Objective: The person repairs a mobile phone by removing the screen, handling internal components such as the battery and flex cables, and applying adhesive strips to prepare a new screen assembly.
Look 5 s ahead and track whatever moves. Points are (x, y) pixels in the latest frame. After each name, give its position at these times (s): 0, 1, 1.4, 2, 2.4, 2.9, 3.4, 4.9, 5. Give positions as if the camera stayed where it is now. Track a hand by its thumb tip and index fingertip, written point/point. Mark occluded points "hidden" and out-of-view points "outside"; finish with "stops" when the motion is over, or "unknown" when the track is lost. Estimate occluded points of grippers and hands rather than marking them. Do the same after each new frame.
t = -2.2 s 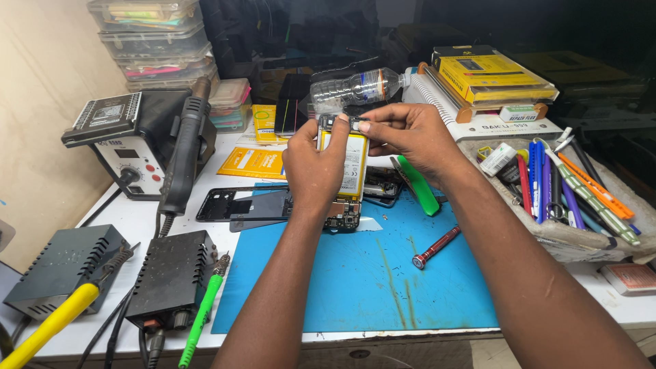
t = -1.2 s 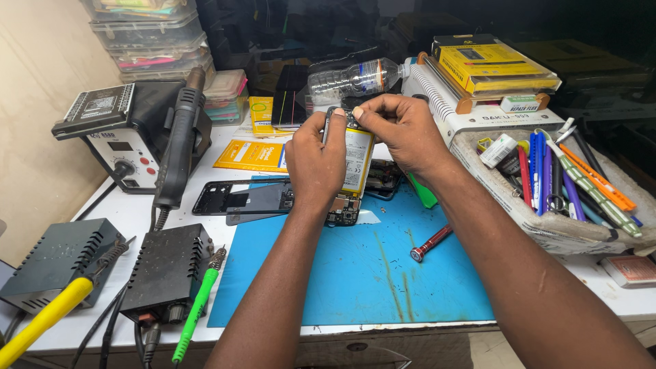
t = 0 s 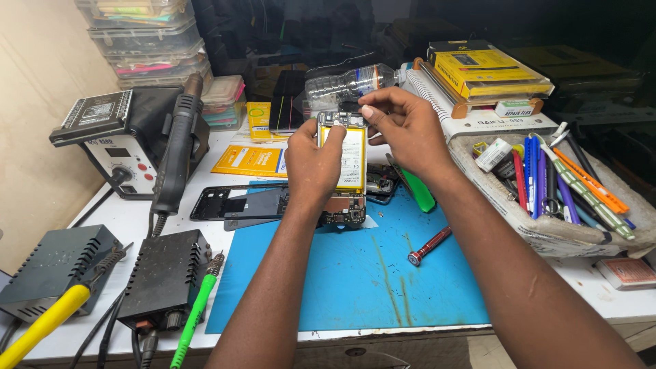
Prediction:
right hand: (363, 112)/(360, 103) (365, 127)/(364, 117) (362, 123)/(362, 118) (365, 126)/(355, 119) (364, 127)/(354, 116) (363, 123)/(354, 112) stops

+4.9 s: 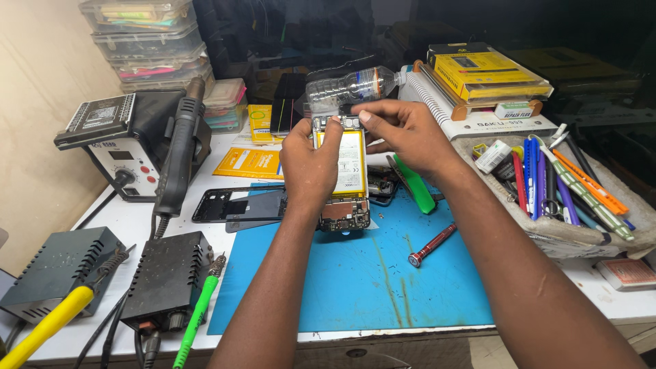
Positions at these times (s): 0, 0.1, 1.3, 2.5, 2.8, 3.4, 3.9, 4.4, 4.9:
left hand: (336, 119)/(337, 132) (336, 121)/(336, 133) (338, 118)/(341, 136) (332, 120)/(347, 128) (329, 119)/(345, 128) (330, 120)/(338, 117) (334, 122)/(338, 115) (348, 124)/(338, 117) (343, 120)/(337, 120)

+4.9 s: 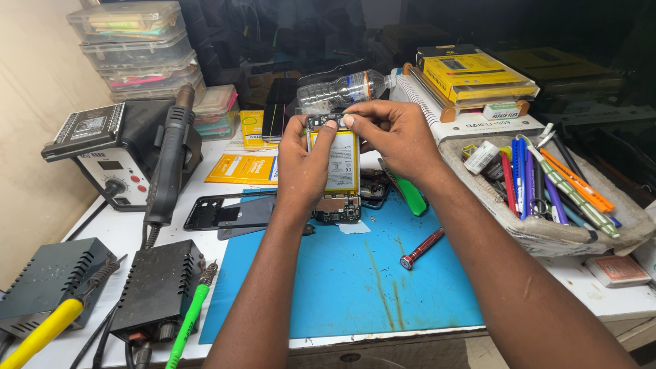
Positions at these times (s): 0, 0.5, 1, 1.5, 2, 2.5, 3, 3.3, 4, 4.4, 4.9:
opened phone with yellow-edged battery: (336, 168) (332, 169) (334, 169) (353, 149) (357, 155) (355, 159) (353, 161) (352, 159) (341, 167) (331, 166) (331, 167)
left hand: (332, 124)/(326, 124) (330, 124)/(323, 123) (334, 128)/(326, 127) (281, 118)/(294, 123) (328, 123)/(324, 115) (328, 124)/(322, 119) (325, 125)/(321, 123) (310, 112)/(304, 113) (342, 129)/(337, 125) (335, 128)/(328, 123) (336, 129)/(328, 121)
right hand: (350, 122)/(344, 116) (346, 124)/(340, 116) (349, 123)/(343, 118) (371, 101)/(363, 96) (367, 105)/(361, 101) (362, 110)/(358, 103) (358, 114)/(355, 106) (363, 109)/(357, 103) (351, 119)/(345, 113) (344, 130)/(337, 115) (347, 130)/(335, 112)

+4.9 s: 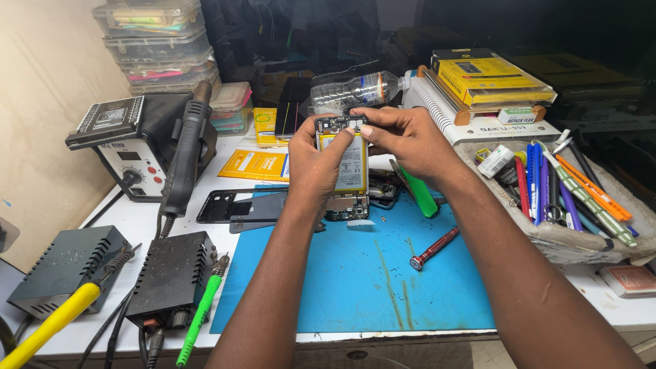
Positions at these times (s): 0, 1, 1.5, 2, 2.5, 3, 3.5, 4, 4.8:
opened phone with yellow-edged battery: (344, 167) (386, 120) (387, 113) (385, 112) (386, 111) (390, 110) (393, 108) (396, 116) (375, 125)
left hand: (352, 130)/(344, 121) (347, 134)/(338, 124) (342, 125)/(339, 124) (340, 127)/(337, 126) (342, 126)/(340, 122) (347, 126)/(341, 125) (351, 126)/(347, 125) (365, 130)/(366, 132) (369, 135)/(369, 135)
right hand: (362, 130)/(351, 113) (398, 104)/(415, 90) (401, 95)/(417, 78) (395, 96)/(412, 77) (401, 94)/(419, 75) (402, 93)/(443, 71) (403, 93)/(444, 70) (399, 93)/(435, 67) (395, 96)/(400, 77)

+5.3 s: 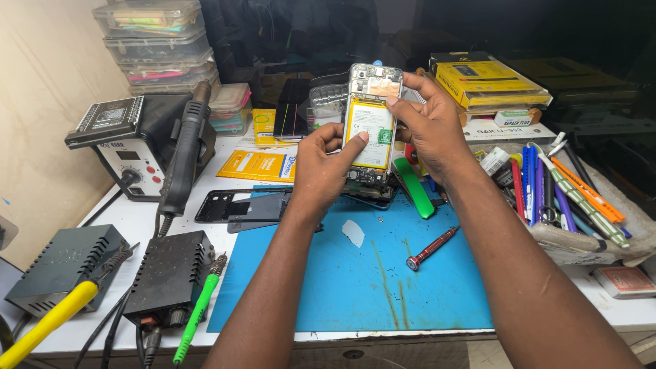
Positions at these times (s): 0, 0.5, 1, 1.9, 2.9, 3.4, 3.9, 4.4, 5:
opened phone with yellow-edged battery: (371, 126) (368, 123) (367, 124) (347, 111) (337, 105) (312, 112) (259, 123) (263, 123) (284, 114)
small black phone speaker module: (319, 228) (319, 228) (319, 228) (319, 228) (319, 228) (319, 228) (303, 226) (323, 152) (313, 159)
left hand: (364, 136)/(363, 137) (363, 133)/(362, 132) (361, 134)/(361, 134) (343, 123)/(342, 123) (327, 106)/(338, 113) (307, 87)/(338, 91) (235, 99)/(265, 101) (221, 97)/(273, 103) (222, 107)/(299, 96)
right hand: (391, 100)/(394, 79) (399, 97)/(389, 77) (377, 110)/(377, 85) (366, 128)/(365, 108) (357, 130)/(351, 118) (349, 131)/(339, 130) (309, 233)/(303, 219) (327, 150)/(325, 140) (321, 152)/(320, 141)

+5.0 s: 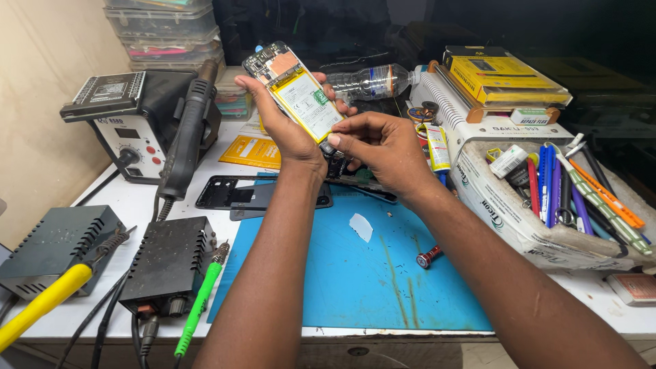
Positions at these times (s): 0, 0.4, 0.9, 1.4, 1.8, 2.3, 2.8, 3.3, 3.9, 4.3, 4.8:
opened phone with yellow-edged battery: (297, 99) (299, 98) (300, 98) (301, 100) (297, 115) (311, 116) (317, 118) (304, 127) (314, 135) (311, 122) (308, 107)
left hand: (232, 88)/(313, 81) (231, 91)/(308, 71) (234, 91)/(316, 75) (235, 90)/(306, 69) (230, 105)/(291, 96) (253, 84)/(309, 88) (262, 83)/(316, 91) (242, 103)/(299, 105) (264, 111)/(312, 117) (249, 91)/(306, 94) (244, 82)/(323, 86)
right hand: (335, 142)/(334, 130) (335, 145)/(335, 133) (332, 149)/(337, 137) (331, 150)/(341, 138) (334, 151)/(319, 140) (337, 160)/(329, 142) (337, 162)/(332, 143) (328, 165)/(322, 146) (341, 151)/(333, 144) (338, 165)/(333, 120) (397, 90)/(390, 126)

